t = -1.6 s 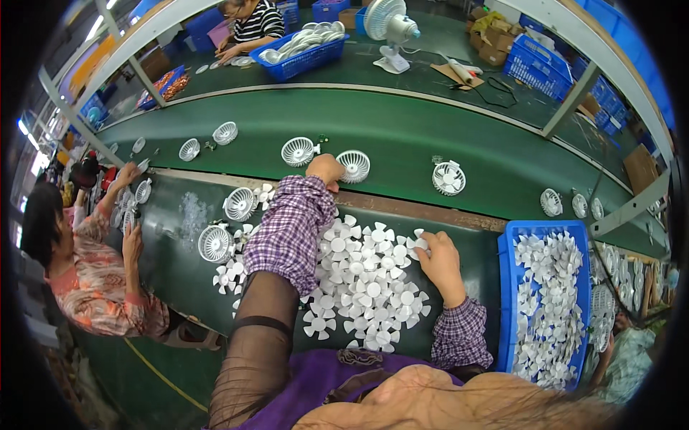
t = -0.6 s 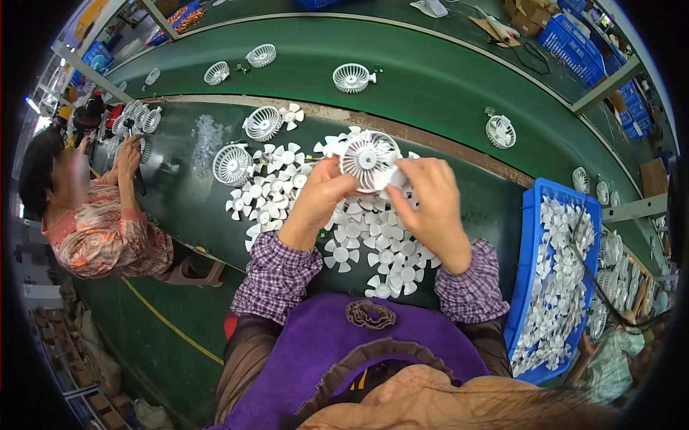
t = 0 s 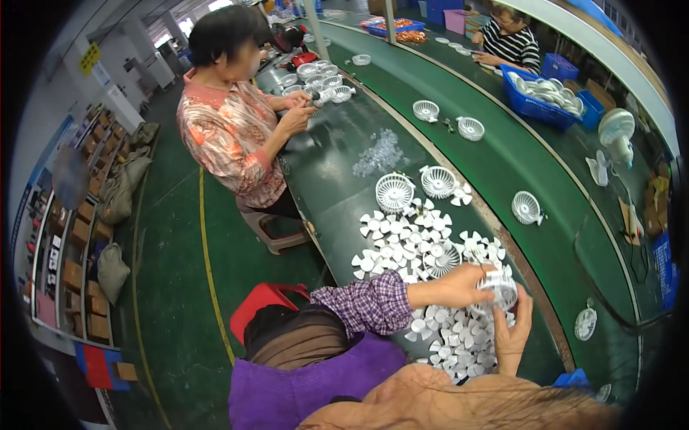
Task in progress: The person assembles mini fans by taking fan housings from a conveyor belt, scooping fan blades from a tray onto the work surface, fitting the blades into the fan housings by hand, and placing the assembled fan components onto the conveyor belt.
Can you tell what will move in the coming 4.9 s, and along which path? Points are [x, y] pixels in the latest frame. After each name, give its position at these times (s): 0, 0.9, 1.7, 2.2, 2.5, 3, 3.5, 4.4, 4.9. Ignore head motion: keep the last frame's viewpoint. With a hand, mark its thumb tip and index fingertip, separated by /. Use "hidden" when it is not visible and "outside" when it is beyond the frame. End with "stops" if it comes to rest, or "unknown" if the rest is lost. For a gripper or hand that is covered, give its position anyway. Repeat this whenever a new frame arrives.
white round fan housing: [497, 290] [576, 312] [589, 317] stops
white round fan housing: [525, 207] [525, 207] [543, 224] [469, 233] [453, 264] [471, 246] [498, 275] [482, 296] [487, 280]
white plastic fan blade: hidden hidden hidden [517, 304] [511, 300] [520, 297] [493, 275] hidden hidden
left hand: [492, 299]/[500, 281] [475, 279]/[479, 274] [530, 216]/[527, 219] [469, 238]/[476, 237] [458, 272]/[467, 256] [468, 255]/[474, 244] [483, 285]/[491, 263] [479, 296]/[484, 278] [486, 283]/[484, 262]
right hand: [500, 309]/[517, 289] [552, 333]/[560, 330] [539, 343]/[543, 339] [520, 314]/[527, 303] [514, 308]/[518, 294] [518, 310]/[527, 295] [489, 288]/[504, 273] [479, 305]/[491, 289] [482, 295]/[492, 277]

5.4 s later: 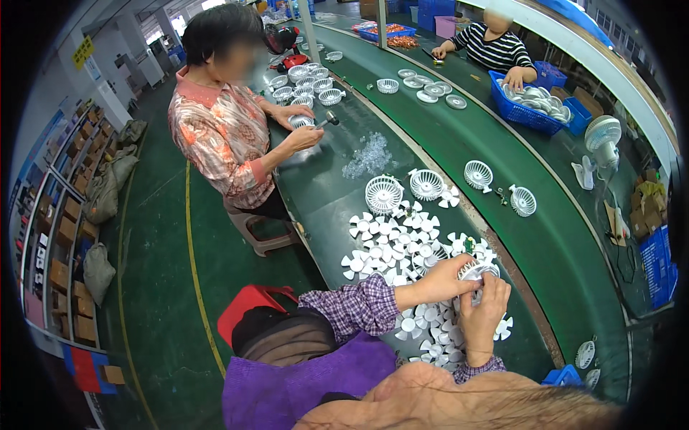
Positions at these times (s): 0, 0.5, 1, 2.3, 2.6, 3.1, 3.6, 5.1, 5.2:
white round fan housing: [479, 279] [476, 272] [482, 291] [492, 296] [492, 299] [486, 314] [505, 299] [469, 268] [464, 273]
white round fan housing: [523, 201] [523, 201] [523, 201] [523, 201] [523, 201] [523, 201] [523, 201] [577, 271] [572, 256]
left hand: [477, 285]/[473, 262] [471, 283]/[474, 264] [468, 296]/[472, 277] [469, 301]/[472, 280] [477, 304]/[480, 286] [469, 312]/[476, 295] [487, 297]/[487, 276] [439, 273]/[442, 255] [444, 278]/[448, 261]
right hand: [472, 290]/[485, 274] [469, 293]/[480, 275] [476, 305]/[490, 284] [470, 313]/[487, 298] [475, 312]/[490, 301] [475, 320]/[489, 305] [495, 314]/[517, 307] [567, 277]/[571, 278] [560, 268]/[562, 264]

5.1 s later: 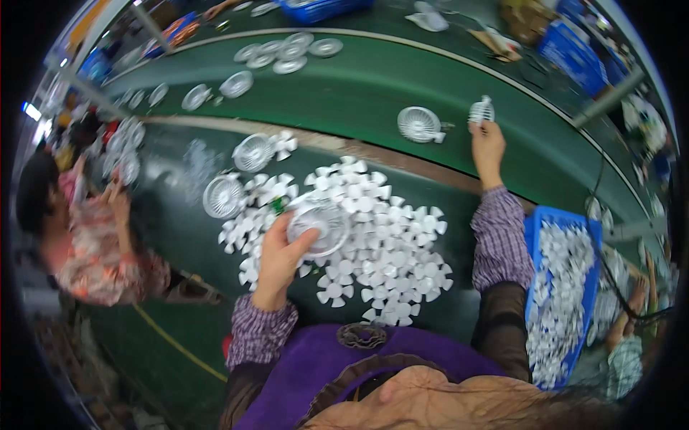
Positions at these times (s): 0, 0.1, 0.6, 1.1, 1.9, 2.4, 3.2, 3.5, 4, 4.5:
white round fan housing: [319, 226] [324, 229] [326, 273] [270, 235] [316, 242] [451, 146] stops
white round fan housing: [481, 113] [463, 104] [370, 109] [306, 156] [306, 156] [306, 156] [306, 156] [306, 156] [311, 151] [316, 145]
white round fan housing: [419, 124] [419, 124] [354, 125] [312, 160] stops
white plastic fan blade: hidden hidden hidden hidden [373, 321] [373, 321] [381, 315] [409, 295] [433, 203] hidden
left hand: [316, 233]/[309, 211] [326, 232]/[320, 211] [336, 278]/[332, 252] [285, 237]/[278, 212] [321, 242]/[309, 218] [245, 283]/[255, 289] [260, 262]/[265, 267] [255, 261]/[258, 267] [310, 156]/[301, 180] [299, 157]/[299, 168]
right hand: [474, 124]/[480, 123] [458, 123]/[458, 117] [382, 124]/[379, 120] [328, 188]/[316, 168] [333, 242]/[331, 218] [476, 177]/[486, 162] [399, 327]/[390, 310] [425, 296]/[423, 284] [446, 215]/[442, 198] [445, 210]/[440, 200]

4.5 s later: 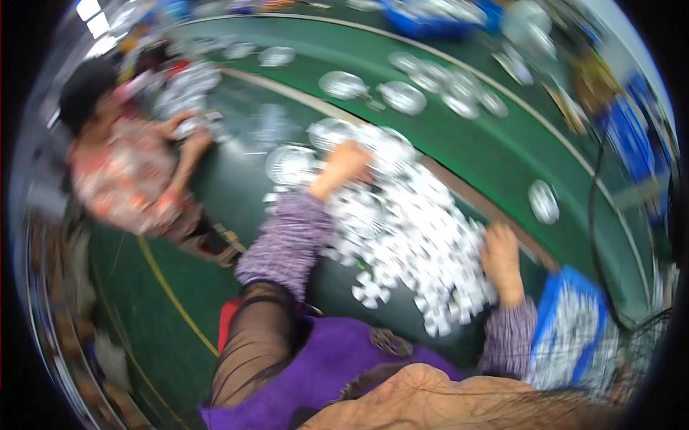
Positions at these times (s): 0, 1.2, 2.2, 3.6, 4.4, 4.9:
white round fan housing: [388, 150] [394, 229] [433, 218] [563, 209] stops
white round fan housing: [342, 85] [342, 85] [342, 85] [342, 85] [484, 114] [445, 110]
white round fan housing: [403, 98] [403, 98] [403, 98] [403, 98] [403, 98] [418, 132]
left hand: [370, 157]/[366, 167] [374, 235]/[383, 218] [415, 237]/[423, 207] [394, 186]/[394, 186] [478, 127]/[468, 120] [426, 117]/[429, 106]
right hand: [488, 245]/[486, 235] [509, 238]/[507, 226] [424, 236]/[432, 215] [541, 243]/[535, 244] [536, 254]/[532, 252] [537, 250]/[533, 249]

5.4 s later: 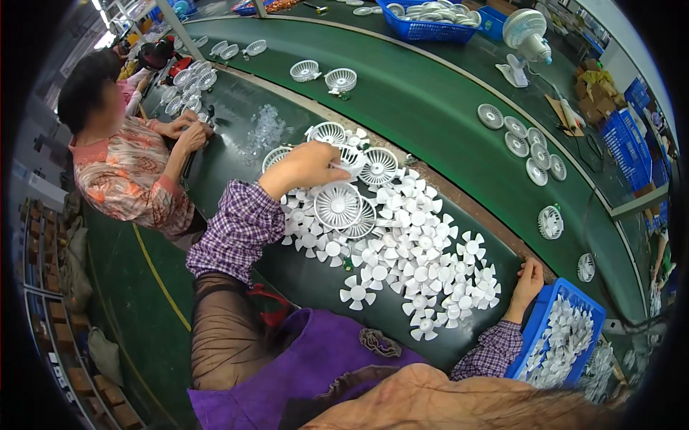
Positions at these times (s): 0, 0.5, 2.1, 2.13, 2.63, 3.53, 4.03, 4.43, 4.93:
white round fan housing: [344, 161] [368, 162] [387, 254] [388, 253] [413, 224] [398, 255] [391, 226] stops
white round fan housing: [338, 204] hidden [319, 235] stops
white plastic fan blade: hidden hidden [472, 248] [469, 247] [412, 233] hidden hidden hidden hidden
left hand: [342, 175]/[334, 163] [372, 197]/[367, 189] [372, 245]/[379, 238] [376, 246]/[383, 240] [391, 246]/[406, 219] [402, 258]/[409, 239] [404, 233]/[398, 209] [407, 236]/[396, 208] [393, 232]/[391, 213]
right hand: [530, 261]/[526, 260] [518, 257]/[512, 256] [470, 250]/[479, 245] [467, 250]/[478, 244] [415, 249]/[425, 228] [408, 265]/[417, 243] [403, 242]/[406, 220] [404, 242]/[407, 221] [392, 248]/[398, 229]

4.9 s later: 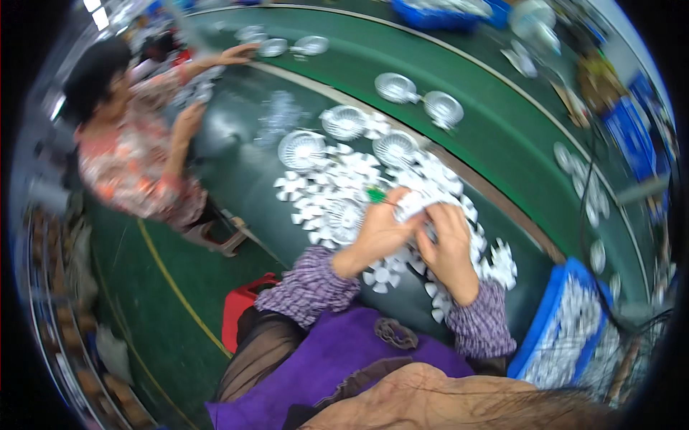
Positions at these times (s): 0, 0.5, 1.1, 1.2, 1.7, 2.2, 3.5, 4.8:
white round fan housing: [422, 204] [430, 222] [555, 184] stops
white round fan housing: [395, 88] [395, 88] [395, 88] [395, 88] [395, 88] [439, 108] [416, 211] [450, 212]
white round fan housing: [442, 109] [442, 109] [442, 109] [442, 109] [442, 109] [475, 130] [401, 148] [401, 148]
left hand: [422, 215]/[419, 196] [425, 233]/[424, 207] [443, 239]/[424, 247] [472, 317]/[445, 279] [300, 381]/[317, 361] [418, 118]/[426, 104] [420, 199]/[430, 200] [433, 218]/[439, 207]
right hand: [422, 230]/[428, 210] [429, 234]/[443, 212] [542, 218]/[540, 219] [544, 230]/[539, 232] [491, 186]/[493, 182] [470, 157]/[473, 148] [441, 244]/[440, 228] [495, 245]/[505, 229]

